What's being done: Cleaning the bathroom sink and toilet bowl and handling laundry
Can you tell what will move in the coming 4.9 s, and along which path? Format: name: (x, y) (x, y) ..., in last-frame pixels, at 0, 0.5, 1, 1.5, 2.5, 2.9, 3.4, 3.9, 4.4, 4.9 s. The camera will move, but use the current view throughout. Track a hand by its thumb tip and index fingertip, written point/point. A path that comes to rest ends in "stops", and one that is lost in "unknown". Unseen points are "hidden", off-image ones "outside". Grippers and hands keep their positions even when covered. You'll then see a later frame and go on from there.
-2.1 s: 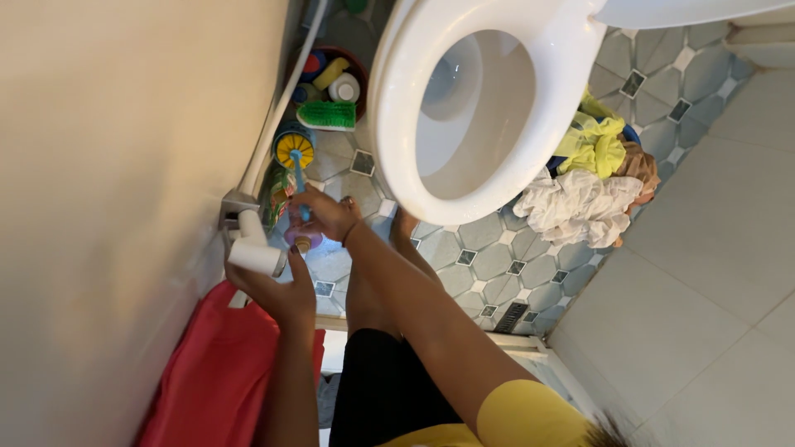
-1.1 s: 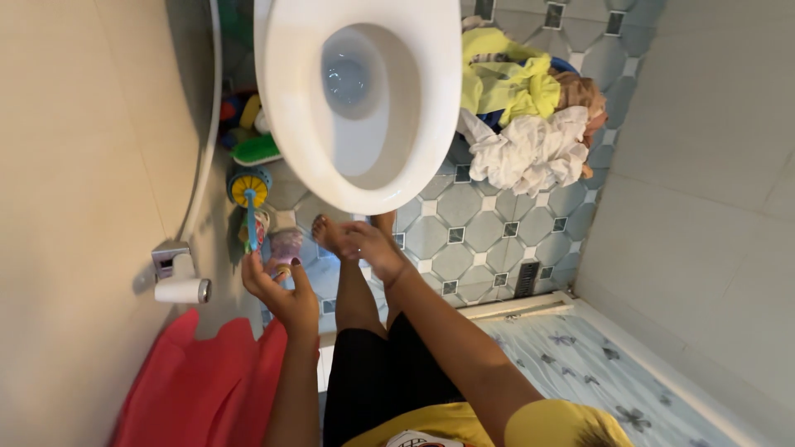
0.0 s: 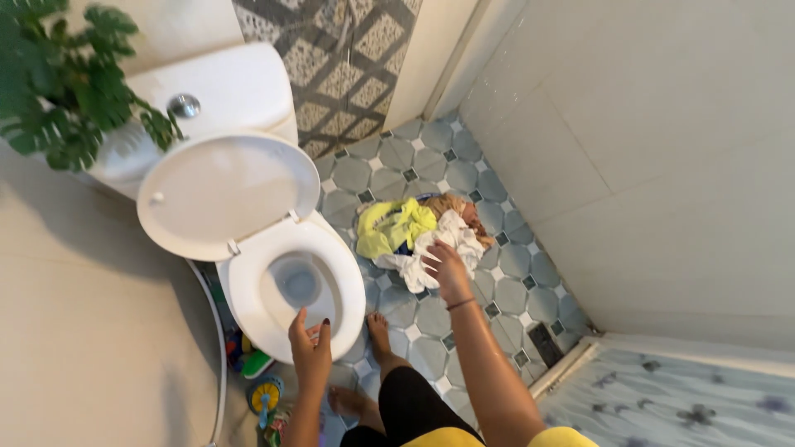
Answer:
left hand: (325, 321)/(305, 306) (386, 133)/(393, 129) (401, 84)/(414, 83) (397, 94)/(409, 96) (416, 244)/(420, 240) (430, 178)/(433, 174) (451, 148)/(460, 145) (516, 119)/(523, 120) (578, 160)/(560, 145) (481, 190)/(466, 198)
right hand: (437, 244)/(436, 238) outside outside outside (579, 159)/(561, 150) (553, 130)/(533, 123) (535, 66)/(538, 59) (556, 118)/(543, 104) (564, 134)/(553, 131) (514, 154)/(506, 153)

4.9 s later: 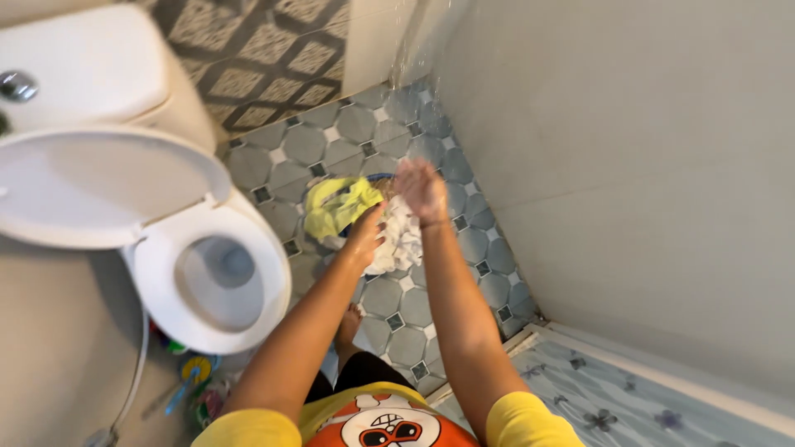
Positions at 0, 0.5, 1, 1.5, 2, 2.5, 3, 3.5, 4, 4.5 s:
left hand: (385, 200)/(380, 202) (349, 228)/(362, 227) (318, 254)/(327, 254) (326, 295)/(331, 292) (362, 344)/(366, 338) outside/(473, 409) outside outside/(438, 442) outside outside
right hand: (426, 162)/(417, 160) (482, 90)/(494, 99) (454, 346)/(466, 344) (425, 431)/(432, 436) (438, 387)/(433, 401) outside outside outside outside outside

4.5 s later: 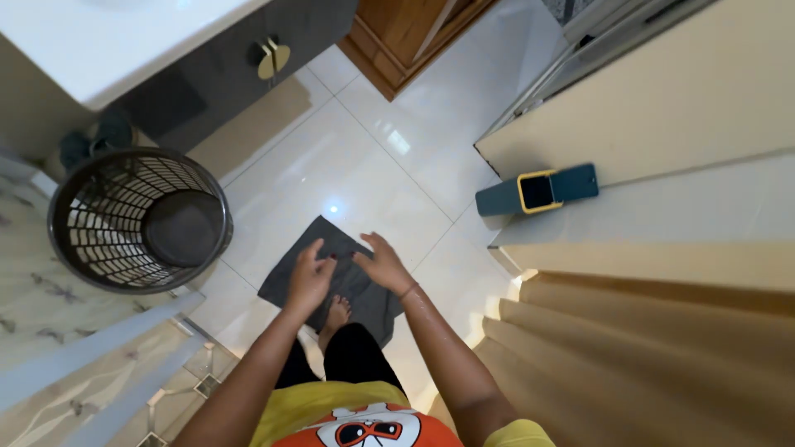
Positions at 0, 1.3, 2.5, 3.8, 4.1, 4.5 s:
white stained cloth: hidden outside outside (92, 27) (90, 88) (52, 174)
left hand: (333, 260)/(321, 240) outside outside (48, 27)/(19, 9) (33, 134)/(13, 124) outside
right hand: (353, 255)/(361, 234) outside outside outside (87, 10)/(48, 5) (65, 36)/(81, 56)

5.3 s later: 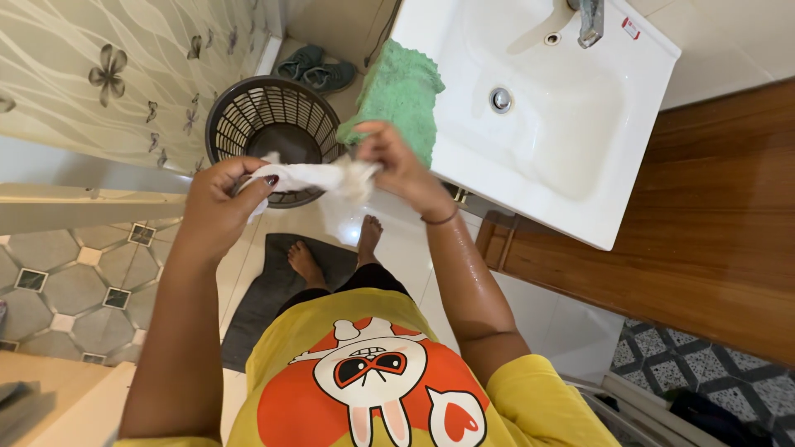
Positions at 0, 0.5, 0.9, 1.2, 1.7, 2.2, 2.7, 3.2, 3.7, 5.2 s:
white stained cloth: (311, 179) (285, 169) (259, 139) (263, 93) outside (429, 22) (414, 40) (412, 62) stops
left hand: (274, 180)/(274, 166) (251, 176)/(252, 167) (196, 149)/(202, 152) (195, 128)/(186, 125) (282, 55)/(288, 40) (443, 96)/(452, 83) (416, 102)/(411, 82) (394, 129)/(376, 98) (362, 185)/(358, 150) (274, 279)/(254, 257)
right hand: (363, 182)/(358, 125) (321, 143)/(312, 132) (319, 122)/(311, 104) (344, 25)/(337, 27) outside outside (458, 50)/(472, 38) (443, 89)/(442, 81) (370, 194)/(380, 157) (335, 274)/(346, 254)

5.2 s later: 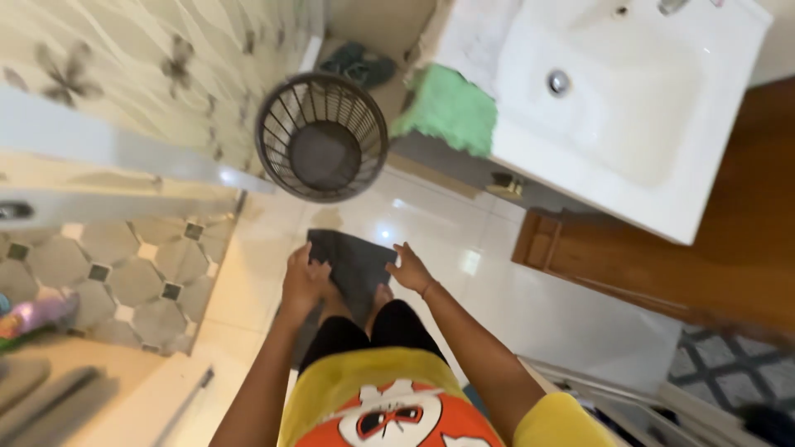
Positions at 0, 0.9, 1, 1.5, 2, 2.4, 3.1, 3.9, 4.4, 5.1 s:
dark plastic laundry basket: (322, 137) (367, 166) (396, 172) (422, 163) (422, 163) (422, 163) (422, 163) (345, 113) (331, 120) (331, 120)
pair of teal sneakers: (355, 65) (355, 65) (355, 65) (355, 65) (353, 71) (336, 88) (293, 196) stops
left hand: (328, 265)/(307, 244) (312, 194)/(294, 194) (320, 193)/(303, 191) (324, 178)/(310, 175) (315, 160)/(303, 148) (303, 180)/(294, 167) (315, 194)/(311, 188) (318, 209)/(311, 203) (293, 233)/(281, 221) (152, 347)/(112, 356)
right hand: (385, 263)/(395, 244) (377, 230)/(377, 227) (396, 233)/(399, 231) (347, 192)/(354, 181) (338, 86)/(353, 62) (315, 108)/(316, 92) (366, 187)/(377, 173) (337, 177)/(333, 170) (312, 229)/(313, 232) (196, 290)/(195, 274)

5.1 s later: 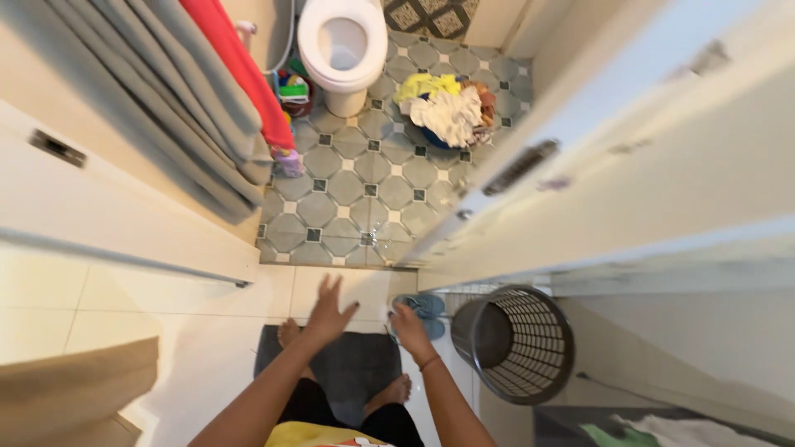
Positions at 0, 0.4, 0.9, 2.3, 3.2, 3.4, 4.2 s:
gray bath towel: (168, 106) (116, 39) outside outside outside outside outside
left hand: (356, 304)/(340, 275) (194, 129)/(144, 125) (226, 139)/(229, 143) (196, 85)/(211, 107) (114, 79)/(146, 100) (161, 73)/(155, 85) (147, 109)/(154, 70)
right hand: (390, 310)/(394, 300) (235, 242)/(248, 228) (230, 123)/(230, 130) (187, 67)/(191, 53) (186, 165)/(213, 146) (207, 136)/(205, 130) (250, 124)/(268, 74)

